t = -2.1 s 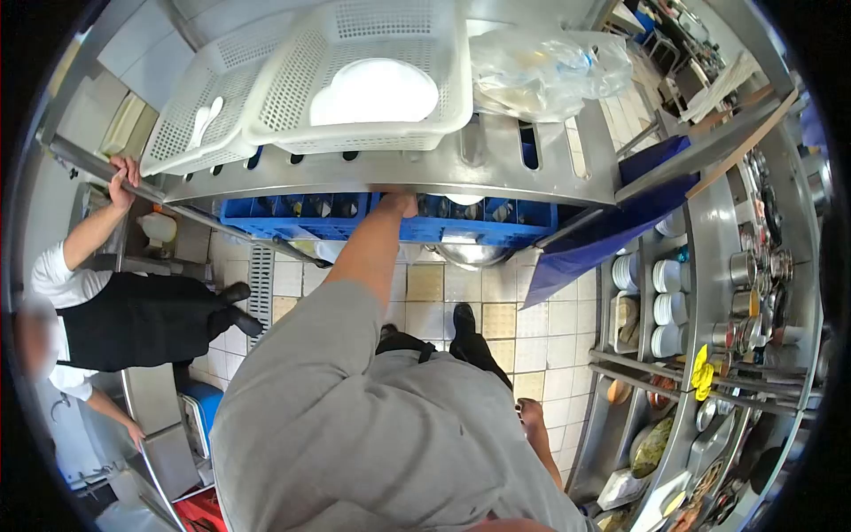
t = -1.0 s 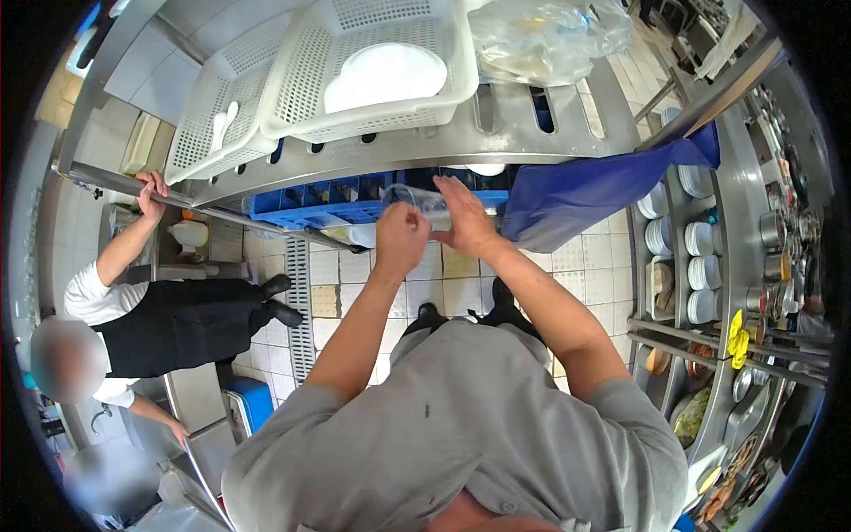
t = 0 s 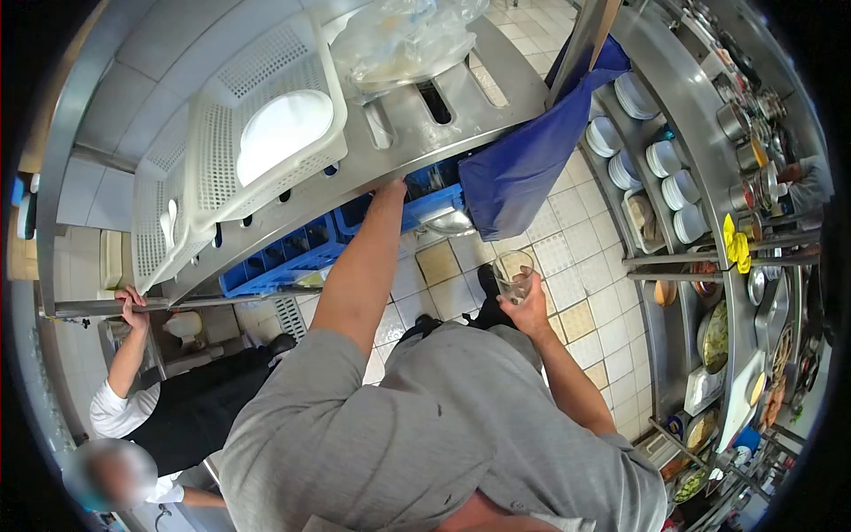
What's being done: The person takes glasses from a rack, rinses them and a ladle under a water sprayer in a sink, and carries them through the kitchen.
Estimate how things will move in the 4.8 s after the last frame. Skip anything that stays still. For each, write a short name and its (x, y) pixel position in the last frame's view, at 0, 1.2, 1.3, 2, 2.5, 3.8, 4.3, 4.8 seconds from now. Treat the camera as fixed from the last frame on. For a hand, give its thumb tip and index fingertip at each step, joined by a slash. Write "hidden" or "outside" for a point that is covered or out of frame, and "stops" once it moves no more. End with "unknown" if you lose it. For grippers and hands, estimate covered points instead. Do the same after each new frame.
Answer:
clear drinking glass: (515, 275) (516, 267) (516, 269) (585, 270) (541, 235) outside outside outside
clear drinking glass: hidden hidden hidden hidden (384, 199) outside outside outside
left hand: (384, 147)/(382, 143) (383, 198)/(374, 195) (386, 199)/(379, 194) (374, 187)/(368, 190) (359, 197)/(360, 196) outside outside outside
right hand: (500, 296)/(523, 267) (503, 289)/(523, 257) (505, 291)/(525, 259) (538, 295)/(560, 267) (530, 267)/(533, 227) (309, 511)/(286, 504) outside outside

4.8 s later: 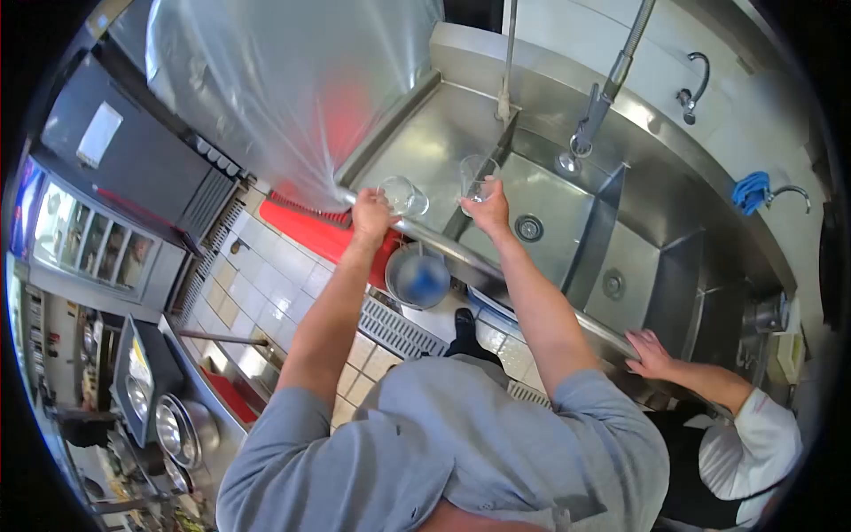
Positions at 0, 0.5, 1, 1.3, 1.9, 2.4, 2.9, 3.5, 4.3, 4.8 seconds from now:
clear drinking glass: (477, 177) (465, 168) (463, 163) (462, 159) stops
clear drinking glass: (403, 198) (422, 183) stops
metal water sprayer on a hose: (588, 129) (588, 129) (589, 146) (606, 167) (471, 98) (448, 101) (437, 112) (452, 109) (448, 107) (447, 104)
left hand: (385, 195)/(384, 189) (407, 157)/(394, 145) (627, 125)/(620, 97) (640, 134)/(632, 136) (509, 68)/(496, 54) (470, 65)/(456, 57) (468, 76)/(459, 71) (484, 73)/(475, 75) (468, 60)/(462, 69) (469, 57)/(463, 65)
right hand: (463, 196)/(489, 177) (469, 177)/(480, 158) (589, 246)/(581, 250) (587, 230)/(584, 227) (570, 288)/(587, 279) (507, 491)/(511, 492) (620, 373)/(622, 364) (613, 317)/(614, 321) (617, 308)/(620, 313) (616, 309)/(619, 314)

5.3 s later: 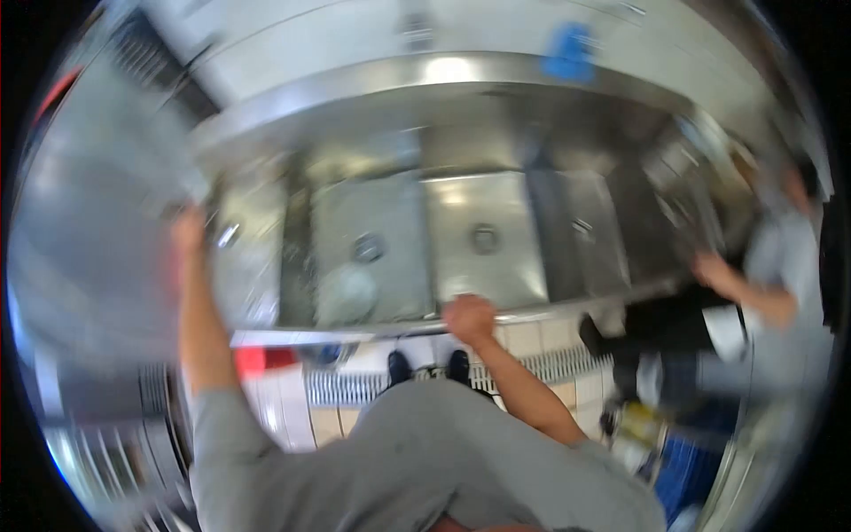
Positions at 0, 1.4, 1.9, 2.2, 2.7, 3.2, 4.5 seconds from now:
metal water sprayer on a hose: (210, 226) (196, 223) (196, 237) (200, 235) (197, 252) (180, 271) (179, 268)
left hand: (202, 204)/(195, 206) (182, 192)/(176, 193) (180, 207)/(175, 210) (174, 204)/(173, 208) (175, 220)/(167, 219) (162, 234)/(157, 229) (156, 240)/(155, 242)

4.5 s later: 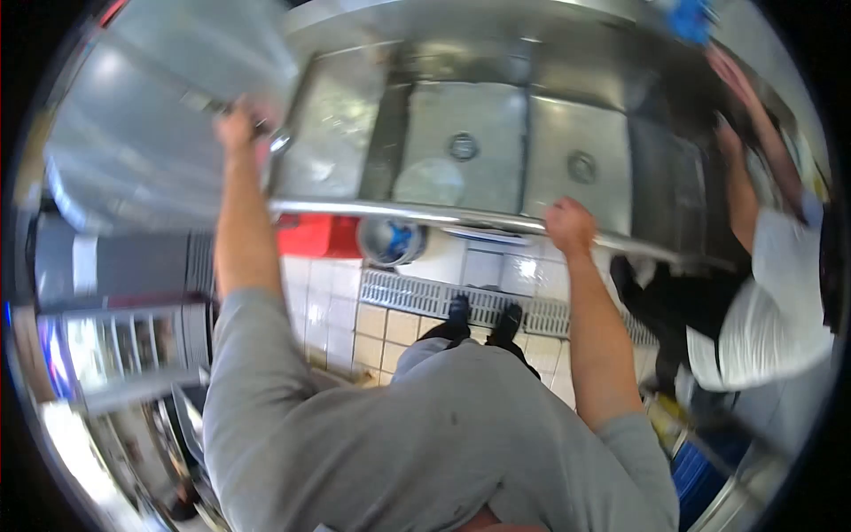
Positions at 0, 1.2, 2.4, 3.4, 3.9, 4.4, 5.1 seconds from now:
metal water sprayer on a hose: (259, 129) (260, 149) (256, 152) (255, 141) (267, 134) (261, 143) (278, 114)
left hand: (240, 98)/(238, 103) (240, 114)/(244, 124) (236, 116)/(240, 127) (236, 107)/(240, 118) (248, 98)/(252, 108) (243, 105)/(247, 117) (257, 79)/(266, 82)

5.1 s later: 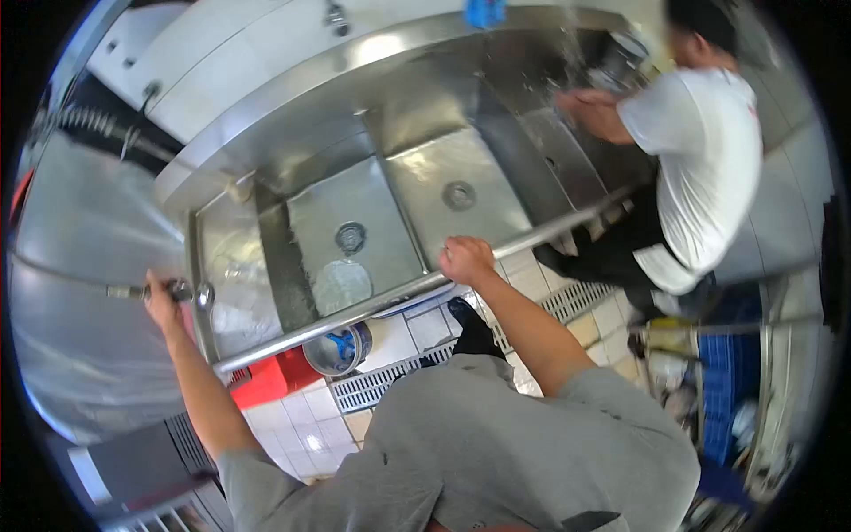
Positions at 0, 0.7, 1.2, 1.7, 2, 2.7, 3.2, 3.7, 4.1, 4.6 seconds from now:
metal water sprayer on a hose: (182, 290) (187, 258) (188, 264) (183, 255) (182, 257) (188, 262) (190, 261) (179, 264) (176, 295) (183, 310)
small metal ladle: hidden hidden hidden hidden hidden hidden hidden hidden (525, 103) (527, 131)
left hand: (151, 265)/(160, 265) (158, 233)/(164, 243) (167, 238)/(172, 244) (158, 236)/(162, 238) (153, 234)/(150, 243) (165, 245)/(169, 245) (165, 241)/(167, 245) (148, 241)/(150, 251) (141, 274)/(149, 282) (150, 290)/(157, 290)
right hand: (445, 247)/(454, 248) (436, 250)/(443, 250) (438, 254)/(441, 252) (446, 239)/(447, 240) (443, 240)/(441, 238) (447, 236)/(445, 235) (502, 146)/(497, 145) (508, 137)/(502, 142) (515, 143)/(510, 145) (528, 129)/(533, 110)

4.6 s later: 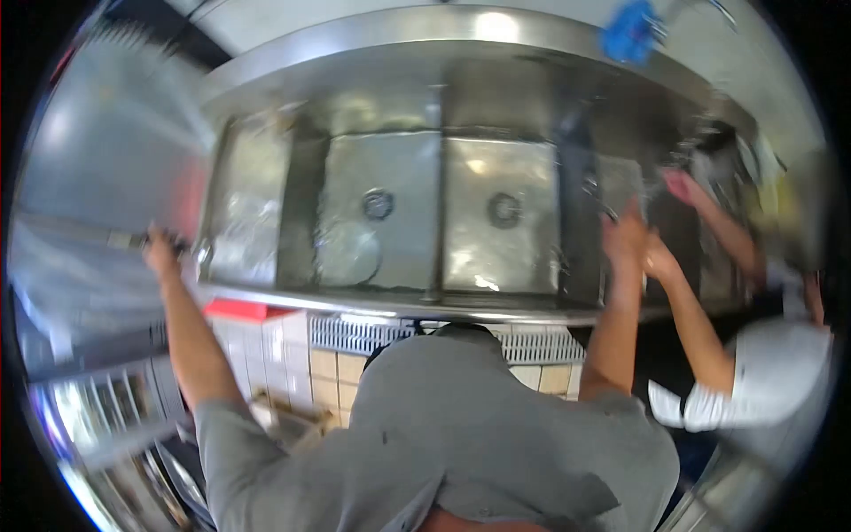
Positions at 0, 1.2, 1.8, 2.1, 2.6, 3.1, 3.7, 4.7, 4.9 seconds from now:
metal water sprayer on a hose: (182, 246) (180, 249) (185, 249) (182, 250) (192, 197) (197, 199) (197, 198) (181, 230) (177, 249)
small metal ladle: (605, 213) (529, 224) (537, 266) (547, 264) stops
left hand: (154, 221)/(162, 220) (149, 222)/(150, 228) (155, 221)/(155, 225) (152, 222)/(152, 227) (163, 171)/(166, 176) (171, 170)/(175, 174) (171, 169)/(172, 172) (157, 199)/(161, 201) (155, 218)/(160, 225)
right hand: (607, 219)/(624, 198) (537, 249)/(536, 242) (546, 284)/(548, 274) (553, 281)/(555, 269) stops

